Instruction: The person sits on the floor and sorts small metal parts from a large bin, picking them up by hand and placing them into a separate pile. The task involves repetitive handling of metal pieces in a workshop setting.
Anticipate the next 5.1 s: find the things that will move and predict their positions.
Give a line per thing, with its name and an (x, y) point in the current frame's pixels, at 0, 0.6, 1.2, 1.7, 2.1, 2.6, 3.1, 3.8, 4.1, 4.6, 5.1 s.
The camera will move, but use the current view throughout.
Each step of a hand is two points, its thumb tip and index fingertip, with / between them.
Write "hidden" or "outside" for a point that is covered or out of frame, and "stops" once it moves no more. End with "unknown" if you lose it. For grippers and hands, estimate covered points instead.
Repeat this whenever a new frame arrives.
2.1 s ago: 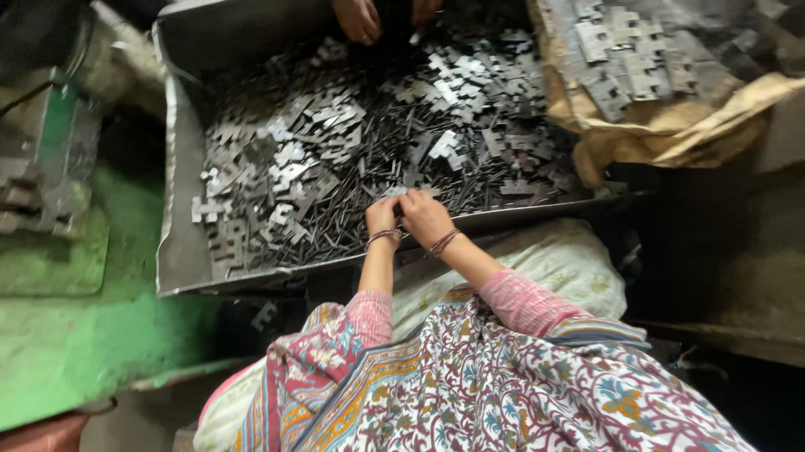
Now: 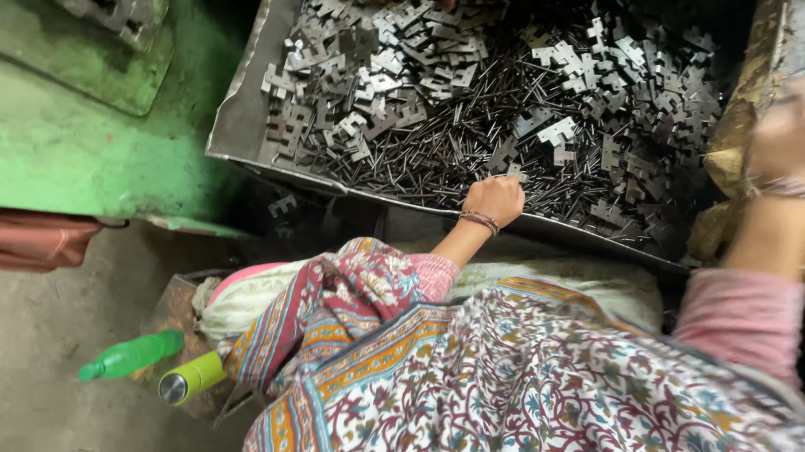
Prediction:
left hand: (520, 186)/(511, 192) (415, 140)/(417, 138) (368, 128)/(371, 119) (363, 141)/(366, 137) (380, 123)/(363, 110) (415, 132)/(420, 123) (474, 169)/(473, 161) (469, 157)/(467, 159) (443, 164)/(446, 153) (478, 147)/(476, 141) (410, 148)/(410, 146)

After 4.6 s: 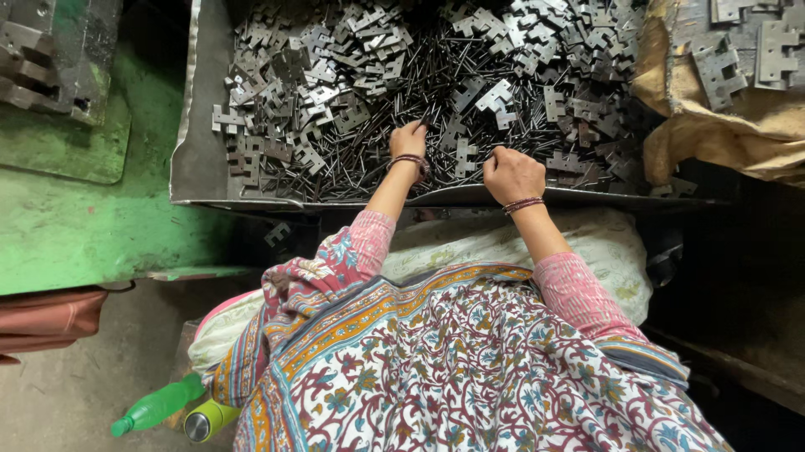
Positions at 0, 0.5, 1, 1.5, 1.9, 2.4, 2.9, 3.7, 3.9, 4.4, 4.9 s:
dark steel hinge leaf: hidden hidden hidden (400, 80) (450, 128) (435, 125) (422, 122) (407, 145) (406, 142) (409, 141) (416, 141)
grey steel hinge leaf: (465, 157) (465, 157) (465, 157) (465, 157) (465, 157) (465, 157) (465, 157) (460, 140) (459, 140) (442, 128) (430, 146)
left hand: (421, 125)/(419, 119) (355, 142)/(355, 141) (360, 146)/(362, 145) (402, 89)/(402, 82) (432, 128)/(446, 122) (437, 156)/(434, 157) (428, 133)/(425, 125) (424, 151)/(415, 148) (423, 150)/(414, 144) (420, 141)/(419, 142) (405, 124)/(418, 140)
right hand: (492, 157)/(496, 162) (491, 155)/(496, 160) (490, 157)/(494, 161) (489, 155)/(493, 160) (488, 156)/(492, 160) (488, 155)/(493, 160) (493, 156)/(498, 160) (453, 154)/(477, 137) (461, 158)/(477, 135) (463, 134)/(456, 136) (413, 152)/(405, 151)

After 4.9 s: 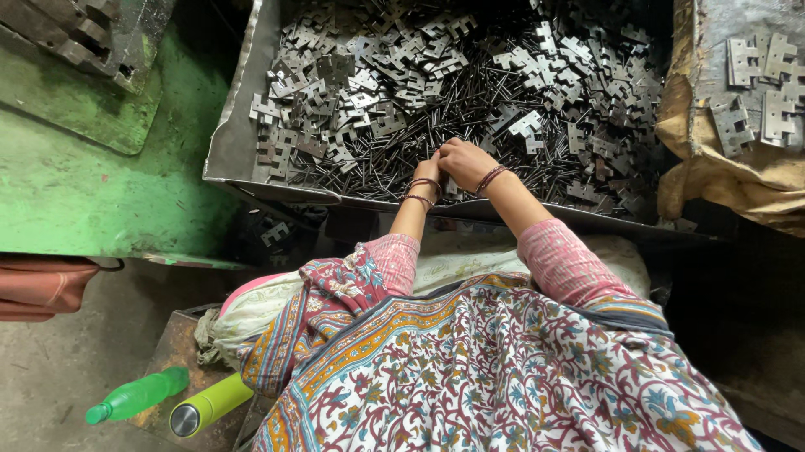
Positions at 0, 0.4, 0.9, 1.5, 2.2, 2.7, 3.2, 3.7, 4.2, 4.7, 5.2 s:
dark steel hinge leaf: (447, 164) (451, 165) (460, 171) (468, 154) (495, 151) (745, 15) hidden hidden hidden hidden hidden
grey steel hinge leaf: (467, 168) (456, 178) (463, 179) (475, 158) (504, 153) (749, 9) hidden hidden hidden hidden hidden
steel hinge leaf with holes: hidden hidden hidden hidden hidden hidden hidden hidden (385, 116) (403, 125) (424, 135)
left hand: (439, 146)/(447, 163) (452, 158)/(455, 163) (458, 166)/(460, 167) (464, 154)/(467, 156) (478, 161)/(473, 150) (484, 163)/(475, 162) (480, 167)/(471, 175) (393, 136)/(399, 127) (386, 146)/(393, 130) (422, 156)/(430, 151) (435, 180)/(439, 163)
right hand: (452, 170)/(445, 169) (482, 158)/(472, 149) (467, 175)/(473, 164) (472, 179)/(491, 150) (503, 162)/(507, 144) (752, 25)/(762, 13) unknown

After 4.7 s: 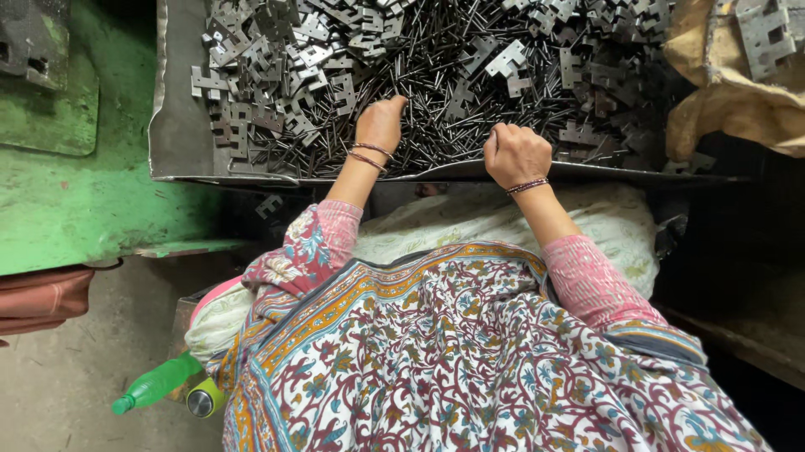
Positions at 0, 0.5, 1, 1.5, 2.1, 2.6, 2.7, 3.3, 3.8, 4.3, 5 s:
steel hinge leaf with holes: (366, 77) (390, 87) (416, 97) (439, 122) (444, 129) (443, 124) (444, 125) (450, 131) (449, 134) (444, 120) (451, 120)
notched steel hinge leaf: (518, 84) (518, 84) (518, 84) (518, 84) (518, 84) (506, 93) (504, 95) (434, 118) (437, 117) (449, 124) (455, 125)
left hand: (394, 112)/(402, 104) (414, 138)/(416, 117) (428, 106)/(421, 85) (442, 112)/(435, 100) (438, 116)/(441, 112) (436, 115)/(440, 107) (437, 114)/(440, 105) (420, 96)/(440, 107) (422, 99)/(441, 112) (435, 111)/(442, 102) (438, 112)/(444, 97)
right hand: (492, 132)/(497, 139) (496, 132)/(502, 140) (497, 133)/(501, 136) (464, 131)/(468, 125) (489, 102)/(495, 97) (522, 87)/(524, 84) (526, 87)/(525, 81) (439, 110)/(433, 108) (434, 113)/(423, 98) (447, 135)/(446, 105) (458, 139)/(456, 114)

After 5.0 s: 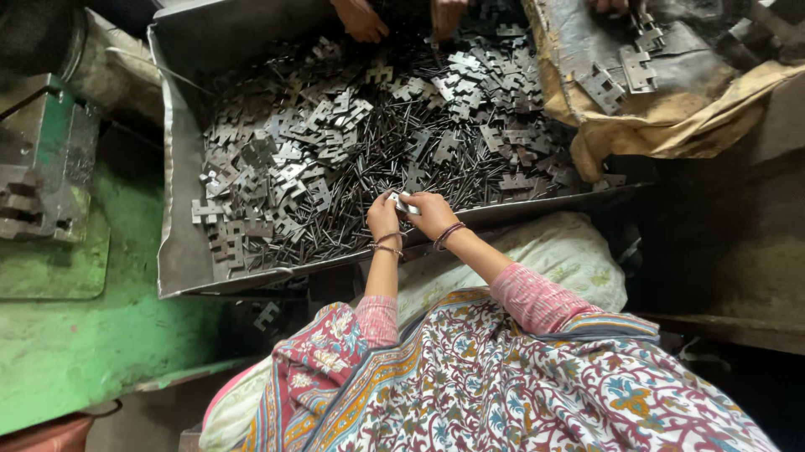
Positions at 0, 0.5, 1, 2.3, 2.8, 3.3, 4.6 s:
shiny steel hinge leaf: (447, 147) (447, 147) (447, 147) (447, 147) (447, 147) (447, 147) (431, 152)
left hand: (389, 199)/(391, 188) (399, 192)/(402, 189) (396, 190)/(402, 188) (292, 199)/(289, 197) (314, 204)/(312, 203) (311, 192)/(308, 193) (393, 199)/(391, 195)
right hand: (408, 213)/(401, 195) (560, 46)/(555, 29) (500, 104)/(488, 98) (433, 196)/(435, 199) (432, 197)/(434, 198) (432, 195)/(434, 198) (441, 162)/(437, 147)

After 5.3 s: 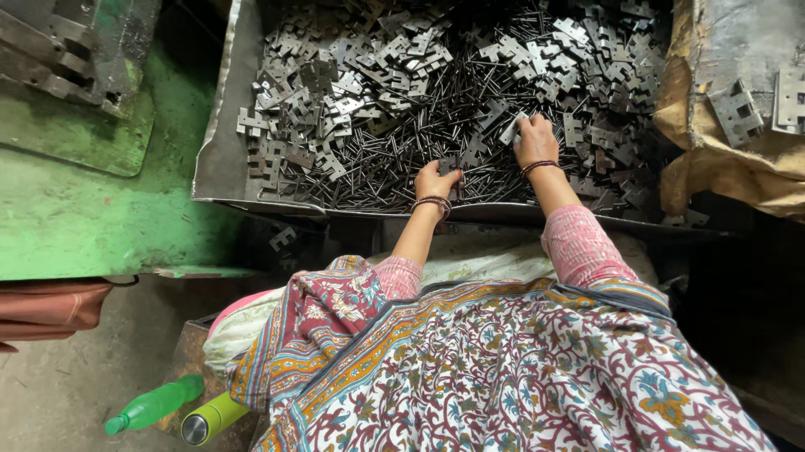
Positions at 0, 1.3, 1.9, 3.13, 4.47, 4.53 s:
shiny steel hinge leaf: (513, 128) (461, 172) (455, 165) hidden hidden hidden
dark steel hinge leaf: hidden hidden hidden hidden (368, 126) (384, 127)
left hand: (460, 173)/(454, 167) (448, 160)/(452, 166) (445, 160)/(451, 165) (475, 158)/(473, 162) (355, 135)/(361, 127) (365, 136)/(377, 129)
right hand: (519, 142)/(518, 123) (467, 180)/(467, 160) (457, 181)/(461, 165) (697, 61)/(687, 46) (510, 175)/(511, 180) (510, 176)/(512, 180)

